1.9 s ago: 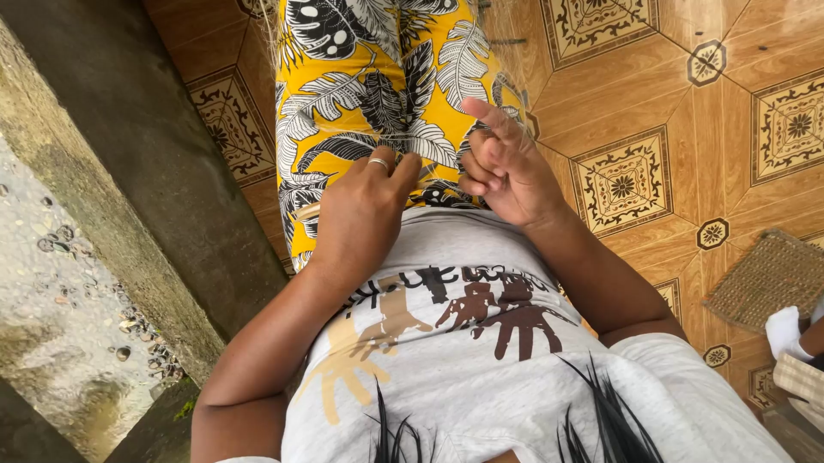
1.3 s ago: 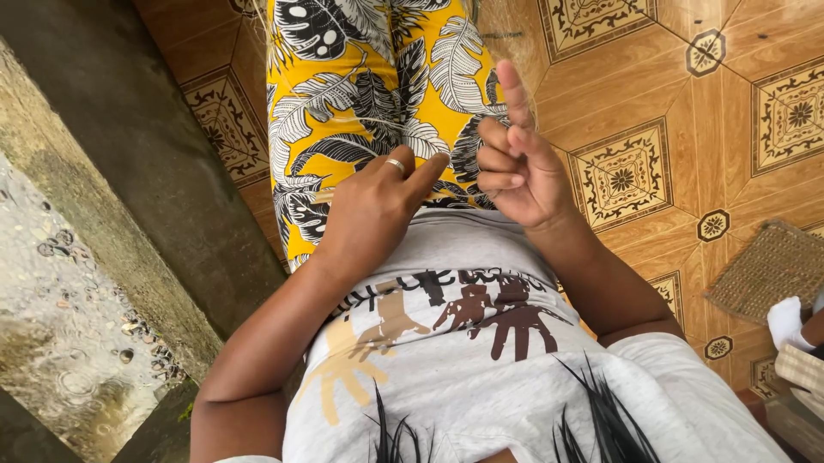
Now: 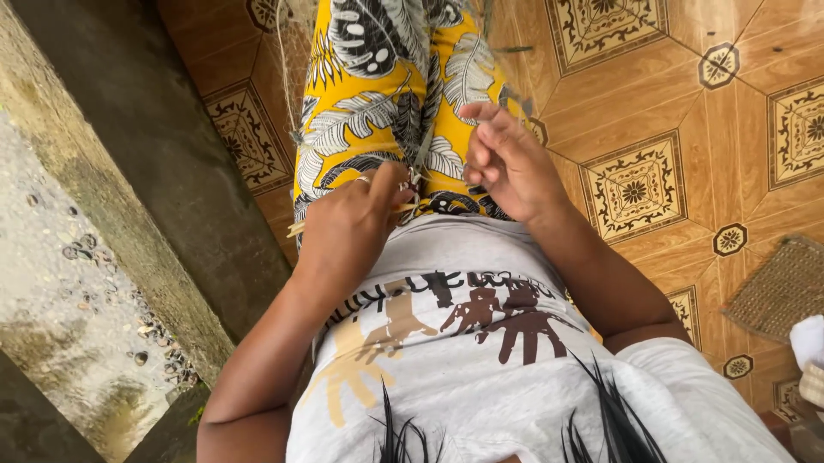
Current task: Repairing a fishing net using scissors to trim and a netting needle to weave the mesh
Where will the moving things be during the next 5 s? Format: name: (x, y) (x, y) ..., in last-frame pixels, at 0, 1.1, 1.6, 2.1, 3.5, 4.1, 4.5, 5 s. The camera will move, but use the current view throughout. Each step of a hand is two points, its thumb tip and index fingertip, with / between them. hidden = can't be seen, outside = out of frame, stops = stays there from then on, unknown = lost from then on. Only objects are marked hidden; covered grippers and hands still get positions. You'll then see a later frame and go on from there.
metal scissors: (416, 172) (410, 165) (410, 165) (410, 165) (410, 165) (410, 165) (408, 166) (422, 221)
wooden netting needle: (345, 219) (347, 221) (357, 225) (358, 226) hidden (351, 216) (329, 232) (396, 243)
translucent fishing net: (510, 116) (499, 108) (492, 123) (487, 123) (473, 141) (471, 101) (465, 102) (472, 105)
left hand: (408, 191)/(394, 181) (440, 195)/(444, 155) (440, 198)/(455, 160) (437, 201)/(456, 170) (410, 189)/(407, 184) (416, 196)/(406, 203) (393, 190)/(389, 184) (402, 246)/(411, 206)
right hand: (484, 126)/(463, 113) (467, 118)/(457, 130) (448, 152)/(434, 154) (439, 163)/(435, 159) (424, 192)/(425, 186) (407, 141)/(409, 143) (412, 137)/(413, 141) (418, 141)/(410, 140)

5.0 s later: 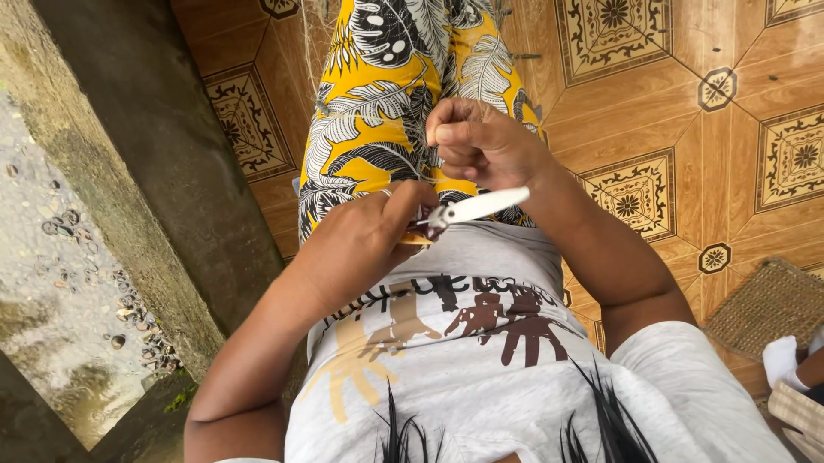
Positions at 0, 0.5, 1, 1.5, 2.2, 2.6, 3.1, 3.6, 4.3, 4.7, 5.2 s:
metal scissors: (442, 216) (420, 181) (422, 183) (422, 180) (424, 183) (426, 184) (425, 185) (424, 186) (435, 219) (445, 221) (425, 218)
wooden netting needle: (409, 238) (408, 206) (412, 205) (415, 204) (418, 208) (422, 209) (423, 211) (425, 214) (334, 233) (329, 227) (431, 220)
translucent fishing net: (496, 103) (509, 119) (513, 127) (515, 126) (519, 125) (520, 122) (520, 123) (520, 123) (507, 95) (516, 93) (518, 107)
left hand: (415, 241)/(428, 200) (413, 205)/(401, 165) (414, 207)/(404, 163) (410, 203)/(406, 160) (412, 209)/(412, 162) (413, 210)/(418, 165) (415, 210)/(420, 165) (415, 207)/(420, 169) (402, 224)/(417, 219) (414, 229)/(423, 217) (441, 204)/(419, 200)
right hand: (437, 136)/(428, 134) (451, 146)/(444, 144) (452, 163)/(448, 161) (455, 164)/(450, 160) (457, 167)/(457, 164) (456, 168)/(458, 164) (458, 167)/(460, 162) (458, 164)/(456, 156) (462, 121)/(447, 116) (506, 106)/(473, 97) (521, 130)/(485, 109)

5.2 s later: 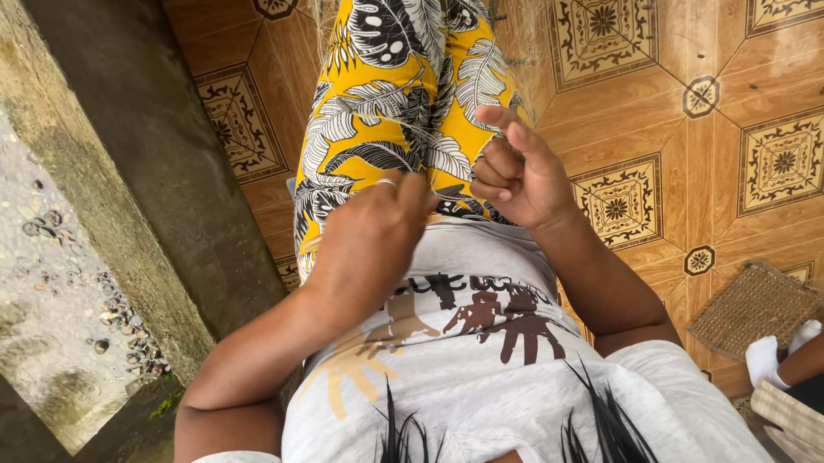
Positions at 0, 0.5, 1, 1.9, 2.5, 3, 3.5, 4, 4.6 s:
metal scissors: (424, 212) (400, 205) (400, 205) (422, 198) (394, 239) (414, 176) (427, 160) (439, 160) (421, 210)
wooden netting needle: (427, 219) (385, 225) (371, 223) (347, 230) (317, 245) (304, 199) (308, 186) (316, 184) (390, 237)
translucent fishing net: (512, 108) (520, 110) (522, 113) (523, 130) (518, 108) (516, 15) (511, 17) (515, 24) (519, 19)
left hand: (437, 202)/(416, 198) (494, 222)/(501, 184) (473, 211)/(478, 197) (410, 211)/(404, 193) (369, 262)/(369, 233) (417, 189)/(396, 152) (420, 171)/(408, 135) (427, 175)/(419, 141) (413, 229)/(411, 187)
right hand: (515, 130)/(480, 110) (528, 135)/(492, 107) (527, 137)/(486, 108) (484, 152)/(466, 147) (479, 143)/(456, 123) (484, 149)/(454, 101) (482, 152)/(463, 146) (480, 159)/(451, 135) (501, 157)/(476, 69)

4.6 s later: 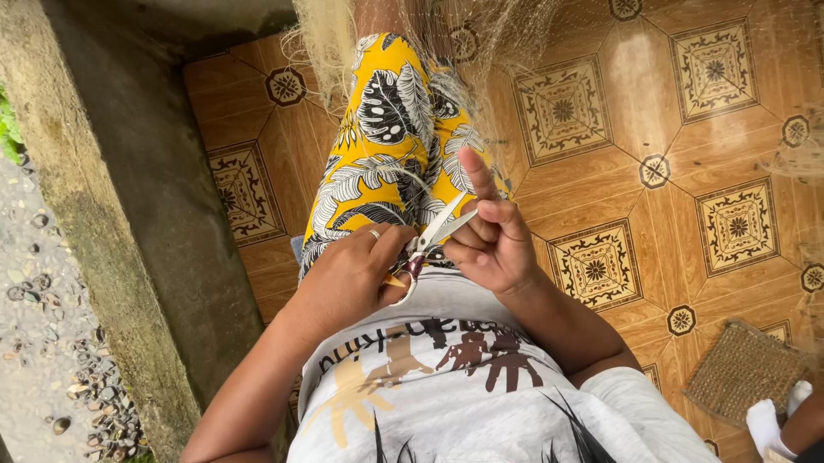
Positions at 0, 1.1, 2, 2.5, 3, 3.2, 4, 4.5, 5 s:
metal scissors: (422, 247) (431, 230) (430, 226) (429, 226) (434, 283) (425, 271) stops
wooden netting needle: (393, 280) (406, 269) (409, 260) (411, 261) (327, 253) (329, 259) (353, 266) (364, 250) (324, 212)
translucent fishing net: (489, 116) (495, 114) (495, 116) (494, 117) (490, 125) (495, 136) (507, 184) (516, 181) (492, 180)
left hand: (412, 272)/(410, 238) (422, 252)/(420, 225) (418, 244)/(419, 224) (420, 244)/(419, 224) (417, 285)/(418, 273) (407, 269)/(407, 265) (413, 261)/(404, 207) (382, 233)/(362, 245) (358, 188)/(352, 216)
right hand: (482, 213)/(460, 148) (479, 218)/(468, 158) (469, 223)/(473, 202) (469, 226)/(457, 165) (488, 210)/(458, 153) (492, 211)/(466, 168) (507, 202)/(484, 184) (516, 196)/(486, 162) (486, 180)/(457, 161)

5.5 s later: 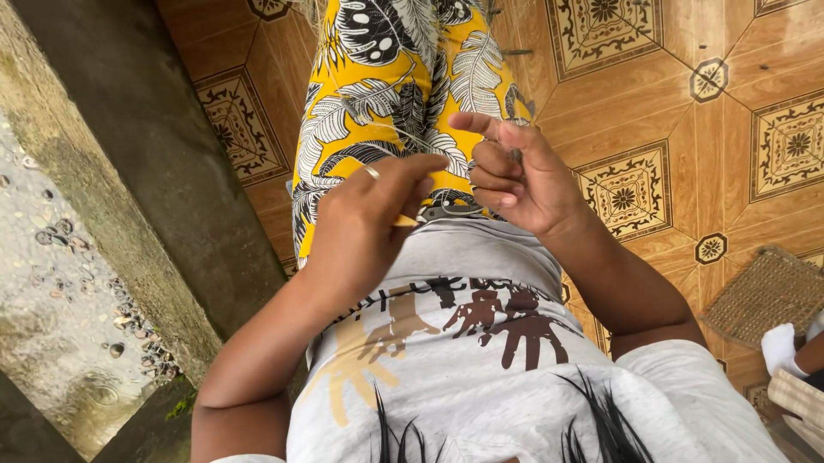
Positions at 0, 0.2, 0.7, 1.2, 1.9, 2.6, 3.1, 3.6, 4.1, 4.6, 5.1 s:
wooden netting needle: (400, 221) (439, 243) (452, 272) (467, 257) (473, 266) (359, 221) (369, 206) (350, 222) (388, 186) (420, 160) (384, 147)
translucent fishing net: (512, 121) (511, 124) (506, 136) (494, 146) (501, 139) (524, 150) (522, 151) (534, 104) (527, 149) (524, 154) (521, 139)
left hand: (425, 185)/(441, 162) (453, 207)/(476, 179) (520, 279)/(555, 264) (579, 307)/(601, 300) (574, 329)/(601, 321) (365, 172)/(405, 166) (375, 161)/(424, 153) (319, 184)/(393, 188) (426, 172)/(426, 148) (455, 158)/(454, 161) (445, 158)/(441, 166)
right hand: (502, 133)/(456, 122) (500, 132)/(452, 125) (480, 146)/(472, 161) (461, 165)/(464, 198) (490, 165)/(485, 178) (481, 203)/(480, 204) (486, 190)/(486, 196) (520, 126)/(524, 134) (490, 208)/(493, 212) (480, 221)/(476, 223) (481, 178)/(461, 175)

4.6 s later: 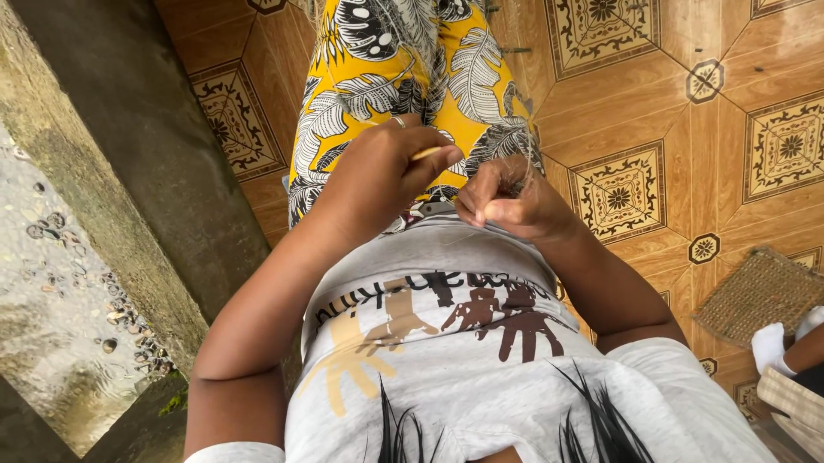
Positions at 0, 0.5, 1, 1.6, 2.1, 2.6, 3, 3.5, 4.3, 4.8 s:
metal scissors: (426, 210) (426, 210) (426, 210) (426, 210) (426, 210) (426, 210) (421, 207) (399, 232) (422, 226) (425, 220)
wooden netting needle: (421, 154) (385, 140) (371, 181) (389, 180) (391, 177) (374, 186) (342, 226) (320, 248) (396, 259) (399, 253)
translucent fishing net: (525, 149) (522, 134) (525, 108) (519, 119) (515, 119) (511, 115) (497, 121) (505, 111) (502, 88) (503, 89)
left hand: (456, 153)/(455, 156) (446, 153)/(442, 160) (424, 141)/(429, 161) (432, 120)/(446, 132) (432, 117)/(440, 127) (428, 133)/(435, 132) (392, 218)/(396, 205) (360, 252)/(383, 227) (415, 261)/(410, 217) (412, 252)/(412, 209)
right hand: (480, 216)/(476, 218) (481, 173)/(461, 170) (482, 115)/(453, 112) (430, 162)/(452, 144) (435, 140)/(446, 133) (443, 143)/(449, 137) (451, 148)/(451, 139) (464, 140)/(459, 135) (472, 158)/(469, 154) (470, 161)/(466, 156)

